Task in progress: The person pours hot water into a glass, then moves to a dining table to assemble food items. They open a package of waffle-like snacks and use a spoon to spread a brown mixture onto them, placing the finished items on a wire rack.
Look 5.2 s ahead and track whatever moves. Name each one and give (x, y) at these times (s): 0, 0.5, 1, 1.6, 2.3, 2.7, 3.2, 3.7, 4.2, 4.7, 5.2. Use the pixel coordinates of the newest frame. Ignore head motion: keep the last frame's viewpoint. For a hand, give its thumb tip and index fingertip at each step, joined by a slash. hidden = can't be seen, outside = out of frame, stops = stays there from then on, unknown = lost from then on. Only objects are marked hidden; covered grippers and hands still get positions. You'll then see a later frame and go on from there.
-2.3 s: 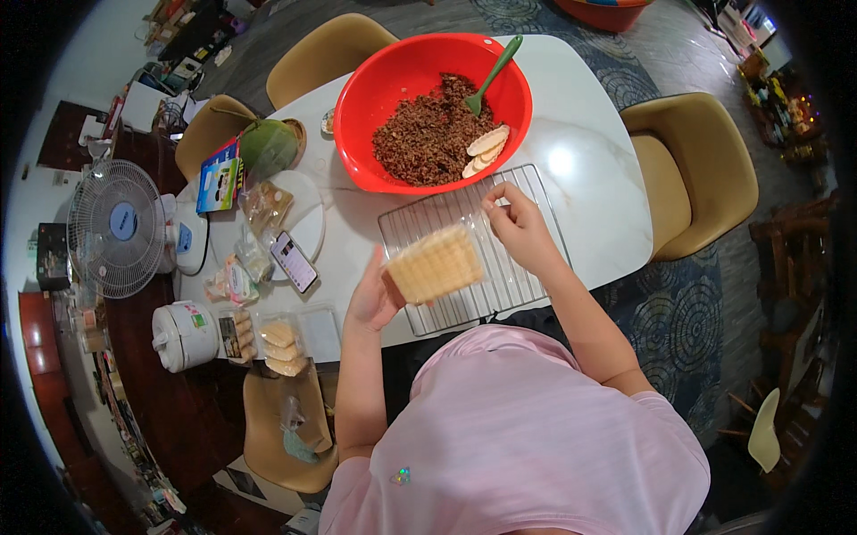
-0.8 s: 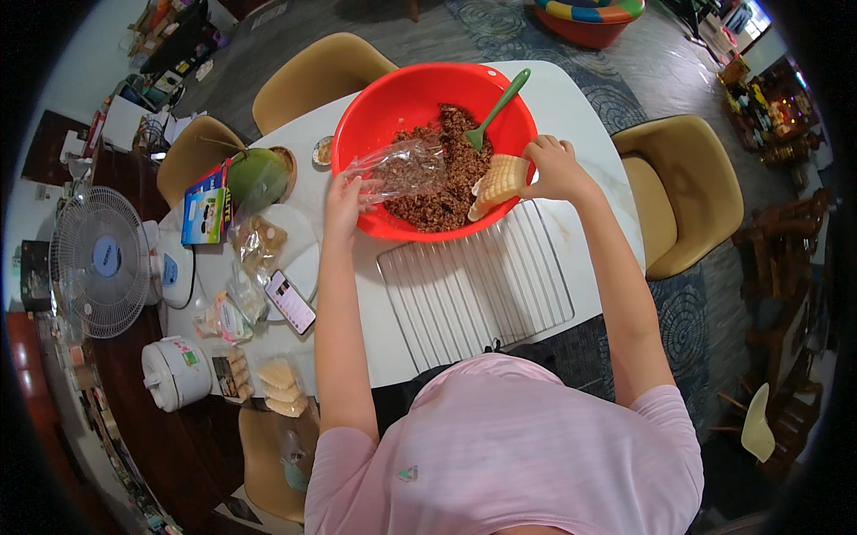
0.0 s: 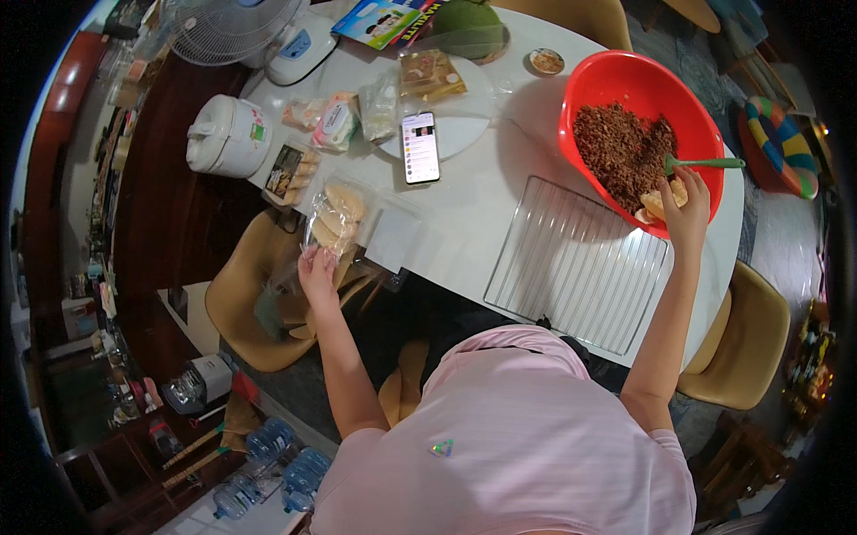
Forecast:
red plastic mixing bowl: (640, 142) (640, 142) (640, 142) (640, 142) (602, 187) (599, 212) stops
metal wire rack: (576, 265) (576, 265) (576, 265) (590, 272) (659, 281) (670, 282) (678, 284) stops
clear plastic wrapper: (331, 225) (338, 202) (338, 188) stops
stack of waffle shells: (664, 197) (658, 198) (657, 262) stops
boat-shaped waffle shell: hidden hidden hidden hidden hidden hidden hidden hidden (646, 262) (618, 230) (631, 225)
left hand: (319, 247)/(316, 244) (364, 194)/(361, 189) (348, 184)/(338, 177) (553, 153)/(540, 132) (506, 226)/(489, 196) (502, 245)/(479, 217) (490, 209)/(472, 179) (628, 276)/(640, 249) (622, 284)/(641, 257) (619, 245)/(628, 220) (635, 228)/(640, 221)
right hand: (666, 181)/(677, 170) (665, 189)/(677, 179) (676, 286)/(681, 287) (599, 306)/(613, 304) (688, 295)/(690, 284) (688, 285)/(697, 277) (631, 291)/(637, 285) (584, 300)/(586, 292) (596, 310)/(601, 298) (628, 288)/(629, 281) (642, 281)/(642, 275)

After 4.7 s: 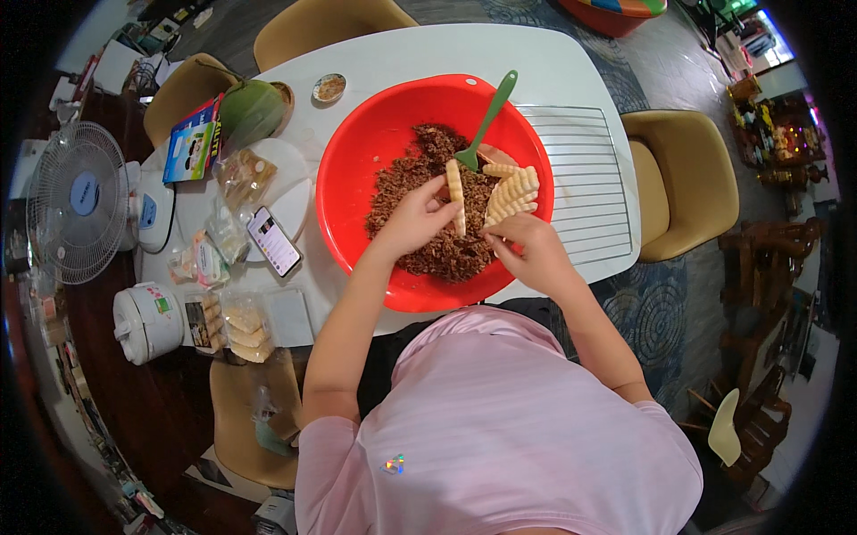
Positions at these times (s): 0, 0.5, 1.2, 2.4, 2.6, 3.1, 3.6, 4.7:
boat-shaped waffle shell: (455, 197) (464, 183) (468, 190) (338, 239) (357, 232) (407, 209) (396, 222) (387, 205)
metal spoon: hidden hidden hidden (434, 203) (442, 187) (418, 210) (433, 174) (423, 209)
left hand: (463, 209)/(461, 179) (466, 185)/(473, 171) (470, 197)/(462, 176) (332, 249)/(330, 229) (350, 240)/(351, 223) (393, 213)/(397, 198) (380, 228)/(390, 210) (371, 209)/(383, 202)
right hand: (494, 242)/(492, 236) (504, 226)/(502, 219) (483, 268)/(479, 264) (441, 190)/(436, 199) (456, 174)/(447, 181) (449, 237)/(437, 219) (450, 182)/(443, 175) (454, 222)/(442, 209)

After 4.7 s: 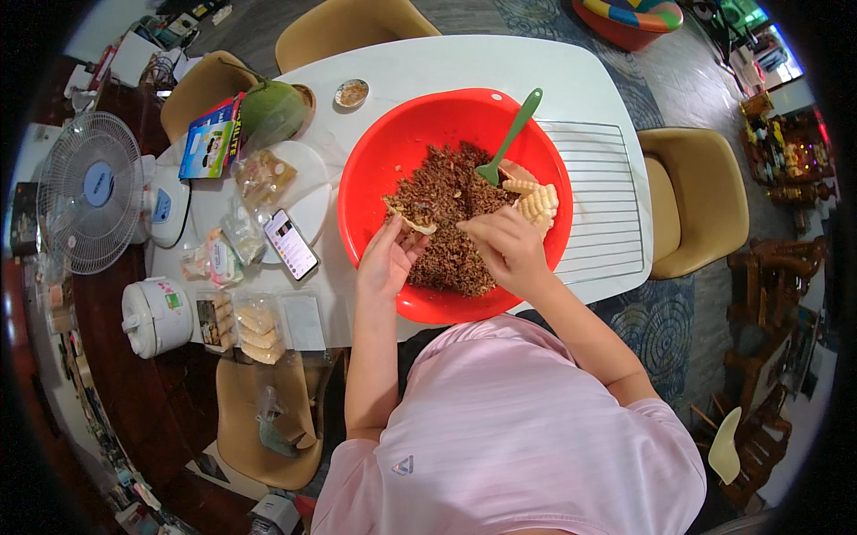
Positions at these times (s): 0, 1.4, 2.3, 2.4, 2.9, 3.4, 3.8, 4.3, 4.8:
boat-shaped waffle shell: (410, 215) (426, 223) (441, 226) (442, 228) (435, 229) (432, 229) (436, 230) (434, 224) (426, 218)
metal spoon: (449, 222) (465, 210) (455, 201) (453, 189) (460, 176) (471, 184) (472, 182) (462, 201) (471, 212)
left hand: (395, 218)/(406, 212) (407, 227)/(420, 211) (426, 231)/(430, 211) (427, 232)/(430, 211) (419, 233)/(425, 209) (415, 234)/(428, 207) (416, 235)/(429, 208) (415, 233)/(426, 204) (411, 226)/(418, 200)
right hand: (478, 236)/(467, 223) (510, 206)/(497, 207) (510, 182)/(497, 181) (502, 176)/(489, 174) (509, 164)/(496, 166) (507, 176)/(498, 178) (505, 177)/(495, 180) (507, 186)/(497, 190) (517, 192)/(506, 198)

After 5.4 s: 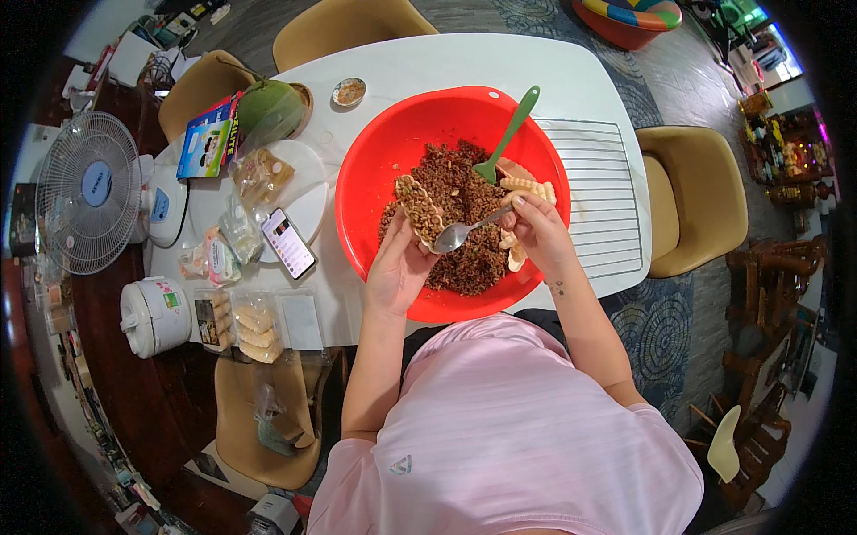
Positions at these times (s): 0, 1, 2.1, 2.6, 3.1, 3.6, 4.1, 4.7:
boat-shaped waffle shell: (420, 214) (417, 217) (600, 248) (553, 249) (553, 249) (561, 254) stops
boat-shaped waffle shell: hidden hidden hidden hidden hidden hidden (531, 222) (380, 239)
left hand: (403, 224)/(411, 198) (405, 227)/(407, 201) (441, 232)/(440, 210) (431, 234)/(431, 216) (428, 234)/(429, 217) (481, 243)/(472, 223) (533, 239)/(514, 220) (367, 241)/(376, 225)
right hand: (518, 200)/(505, 202) (490, 273)/(483, 265) (599, 269)/(619, 247) (551, 265)/(567, 252) (549, 264)/(567, 251) (567, 220)/(573, 212) (575, 228)/(577, 224) (477, 260)/(476, 257)

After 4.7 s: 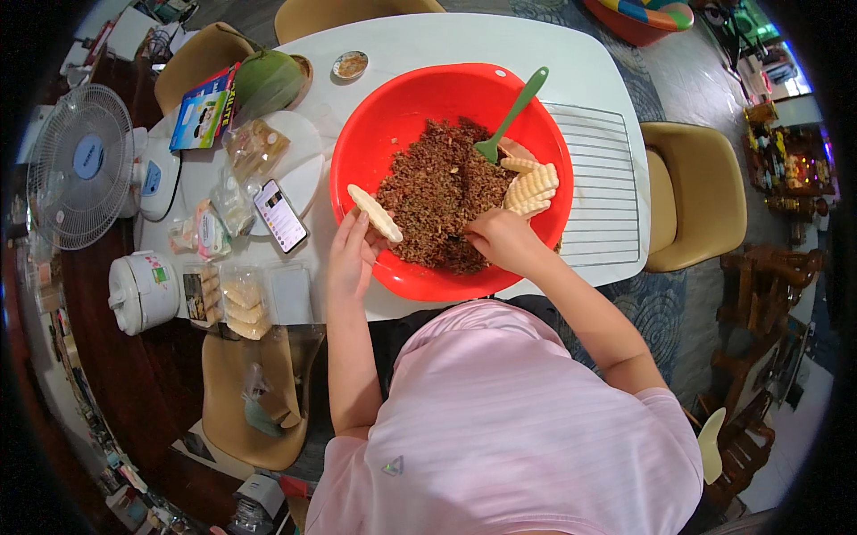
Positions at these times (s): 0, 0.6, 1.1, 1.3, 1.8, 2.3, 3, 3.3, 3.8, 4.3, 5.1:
boat-shaped waffle shell: (375, 214) (364, 218) (363, 219) (365, 217) (413, 195) (425, 206) (379, 207) (397, 194) (410, 180) (402, 176) (427, 192)
metal spoon: hidden (441, 154) (452, 195) (457, 188) (450, 184) (439, 184) (462, 188) (467, 172) (439, 191) (470, 187) (467, 191)
left hand: (361, 215)/(371, 199) (349, 220)/(363, 205) (350, 224)/(359, 206) (357, 224)/(362, 204) (402, 199)/(406, 185) (409, 207)/(419, 191) (366, 213)/(375, 199) (384, 199)/(394, 188) (393, 183)/(403, 180) (387, 182)/(398, 178) (406, 198)/(422, 184)
right hand: (473, 240)/(472, 237) (456, 142)/(457, 140) (456, 185)/(457, 193) (468, 176)/(466, 184) (476, 193)/(469, 184) (467, 210)/(460, 192) (477, 177)/(472, 182) (492, 169)/(485, 168) (482, 225)/(472, 206) (516, 223)/(511, 210) (512, 185)/(502, 185)

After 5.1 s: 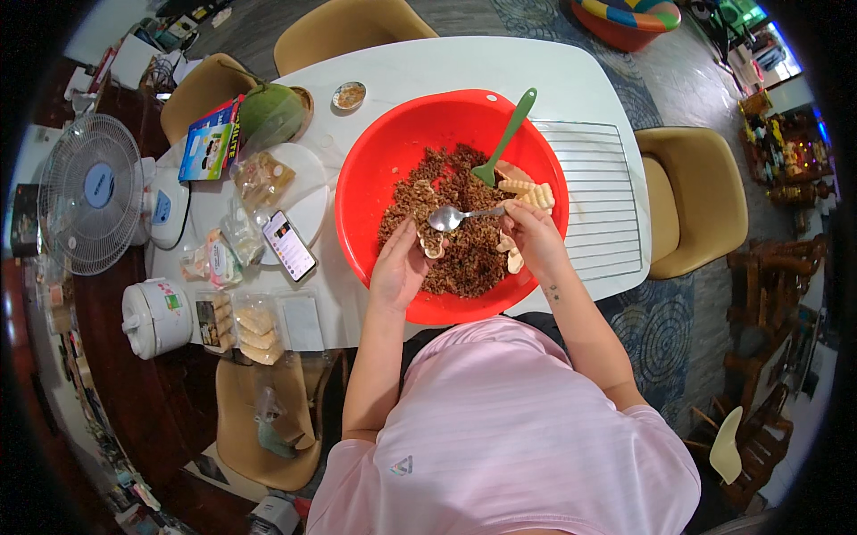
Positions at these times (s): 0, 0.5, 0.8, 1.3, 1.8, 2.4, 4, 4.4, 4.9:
metal spoon: (466, 215) (455, 208) (448, 196) (462, 198) (460, 185) (466, 220) (462, 168) (474, 171) hidden
left hand: (408, 225)/(423, 211) (420, 225)/(426, 208) (420, 228)/(421, 209) (409, 225)/(411, 208) (413, 228)/(423, 207) (411, 225)/(419, 203) (418, 240)/(427, 212) stops
right hand: (509, 207)/(500, 208) (511, 193)/(503, 193) (497, 181)/(491, 179) (514, 184)/(505, 184) (511, 171)/(497, 168) (513, 194)/(502, 194) (510, 165)/(500, 170) (521, 168)/(510, 173) (482, 275)/(481, 258)

